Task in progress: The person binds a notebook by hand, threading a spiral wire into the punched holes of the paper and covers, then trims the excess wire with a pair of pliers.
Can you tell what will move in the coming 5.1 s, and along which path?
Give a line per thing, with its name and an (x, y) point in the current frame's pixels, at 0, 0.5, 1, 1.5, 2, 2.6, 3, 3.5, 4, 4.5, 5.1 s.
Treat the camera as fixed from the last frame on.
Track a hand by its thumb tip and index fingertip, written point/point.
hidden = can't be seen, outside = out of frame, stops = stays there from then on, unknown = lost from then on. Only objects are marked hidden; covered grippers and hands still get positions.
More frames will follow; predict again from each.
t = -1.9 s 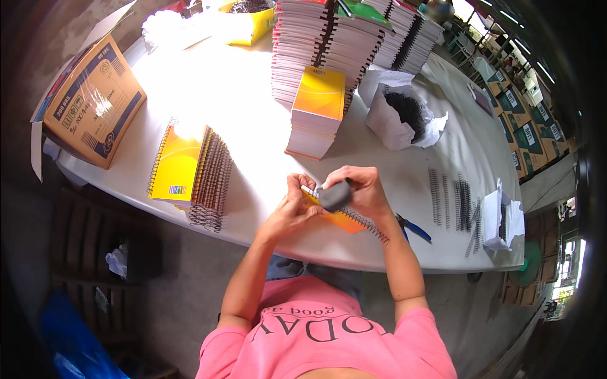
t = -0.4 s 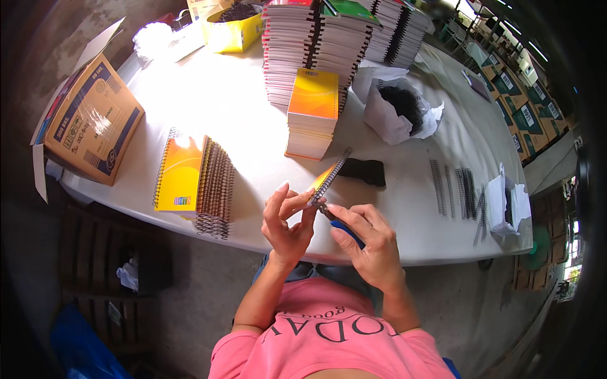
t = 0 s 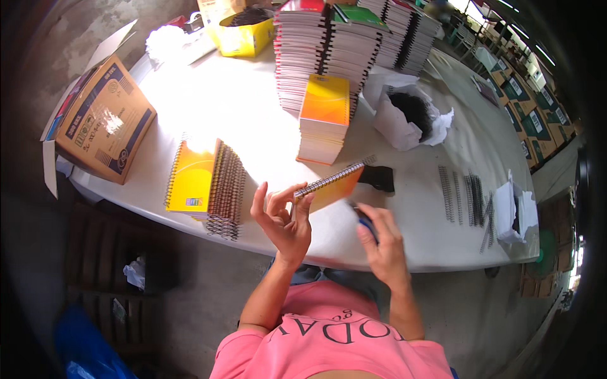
yellow-orange notebook: (334, 188) (267, 198) (178, 144) (197, 171) stops
yellow-orange notebook: (325, 99) (325, 99) (325, 99) (325, 99) (325, 99) (346, 116) (355, 236) (333, 228) (334, 214) stops
blue-handled pliers: (365, 222) (406, 225) stops
black spiral wire: (333, 177) (257, 167) (234, 171) (220, 174) (214, 177) stops
black spiral wire: (469, 199) (469, 199) (469, 199) (469, 199) (469, 199) (469, 199) (469, 199) (456, 198) (460, 169) (385, 212) (379, 227)
left hand: (309, 196)/(267, 180) (217, 229)/(176, 213) (180, 207)/(162, 188) (183, 202)/(174, 178) (155, 225)/(157, 193) (321, 237)/(292, 201) (360, 231)/(365, 198) (338, 235)/(335, 213) (359, 225)/(342, 209) stops
right hand: (362, 230)/(363, 210) (296, 174)/(306, 131) (177, 181)/(141, 175) (218, 142)/(220, 132) (251, 114)/(267, 85) (358, 133)/(374, 86) (365, 231)/(371, 180) (441, 189)/(445, 174) (469, 181)/(471, 161) (379, 217)/(375, 204) (372, 230)/(368, 220)

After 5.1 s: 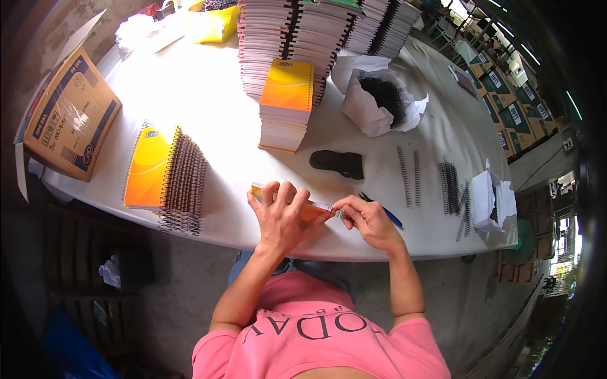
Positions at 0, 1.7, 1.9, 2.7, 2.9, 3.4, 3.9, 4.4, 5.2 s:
yellow-orange notebook: (296, 205) (297, 208) (297, 212) (307, 211) (309, 211) (309, 207) (313, 201) (308, 197) (308, 192)
black rubber pad: (337, 163) (335, 208) (348, 227) (321, 187) (310, 180) (317, 192) (329, 164) (351, 173) (351, 173)
blue-handled pliers: (382, 211) (382, 211) (382, 211) (382, 211) (382, 211) (382, 211) (382, 211) (387, 212) (311, 212)
black spiral wire: (347, 216) (350, 229) (322, 217) (331, 217) (328, 213) (322, 212) (318, 194) (311, 183) (309, 182)
left hand: (325, 214)/(303, 198) (320, 225)/(294, 206) (317, 225)/(295, 206) (316, 217)/(280, 180) (315, 216)/(276, 179) (317, 213)/(276, 177) (301, 192)/(277, 178) (287, 183)/(250, 159) (290, 196)/(237, 165)
right hand: (340, 220)/(335, 209) (337, 202)/(323, 199) (339, 209)/(327, 203) (321, 189)/(311, 182) (311, 187)/(302, 180) (308, 186)/(299, 180) (339, 167)/(337, 154) (375, 221)/(382, 200) (305, 226)/(305, 199)

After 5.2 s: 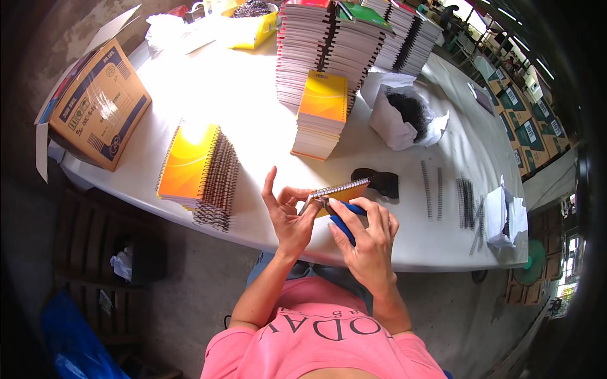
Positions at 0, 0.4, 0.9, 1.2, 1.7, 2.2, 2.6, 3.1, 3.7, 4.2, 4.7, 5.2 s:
yellow-orange notebook: (337, 197) (328, 197) (317, 187) (302, 196) (188, 163) (185, 159) stops
yellow-orange notebook: (324, 97) (324, 97) (324, 97) (324, 97) (324, 97) (324, 97) (335, 89) (329, 209) (322, 204) (326, 203) (330, 206) (326, 211)
black rubber pad: (377, 182) (377, 182) (377, 182) (377, 182) (377, 182) (377, 182) (377, 182) (377, 182) (377, 182) (377, 182) (374, 177) (376, 224)
blue-handled pliers: (341, 214) (346, 223) (384, 224) (403, 229) stops
black spiral wire: (340, 188) (338, 188) (320, 173) (301, 175) (163, 167) (166, 154) stops
black spiral wire: (427, 189) (427, 189) (427, 189) (427, 189) (427, 189) (427, 189) (427, 189) (427, 189) (375, 212) (373, 213) (379, 224) (356, 219)
left hand: (319, 200)/(271, 167) (322, 205)/(280, 173) (296, 192)/(238, 168) (250, 212)/(203, 188) (164, 181)/(156, 173) (129, 206)/(133, 186) (235, 224)/(201, 196) (340, 210)/(337, 185) (346, 212)/(326, 197) (351, 216)/(334, 190) (348, 218)/(333, 191) (344, 219)/(326, 200)
right hand: (333, 229)/(335, 203) (335, 233)/(335, 207) (373, 231)/(385, 215) (327, 197)/(342, 159) (206, 138)/(208, 120) (263, 105)/(293, 65) (345, 102)/(359, 91) (377, 206)/(385, 174) (366, 212)/(361, 199) (364, 210)/(360, 195) (385, 192)/(380, 175) (372, 205)/(365, 198)

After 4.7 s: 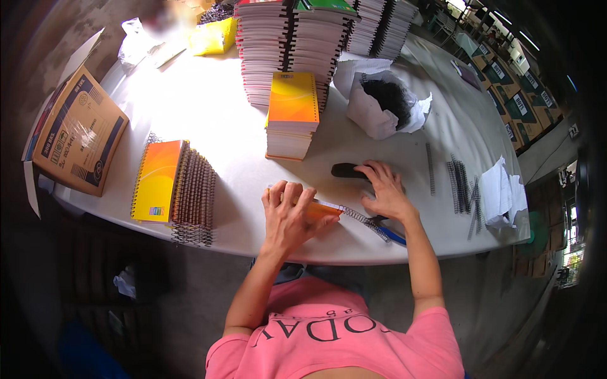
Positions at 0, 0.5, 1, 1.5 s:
black rubber pad: (357, 171) (362, 222) (341, 196) (357, 206)
black spiral wire: (364, 222) (339, 219) (366, 221) (366, 232)
left hand: (332, 218)/(312, 193) (327, 219)/(306, 203) (323, 217)/(305, 202) (319, 213)/(305, 201)
right hand: (369, 185)/(362, 168) (356, 202)/(347, 196) (345, 199)/(336, 196) (340, 195)/(332, 194)

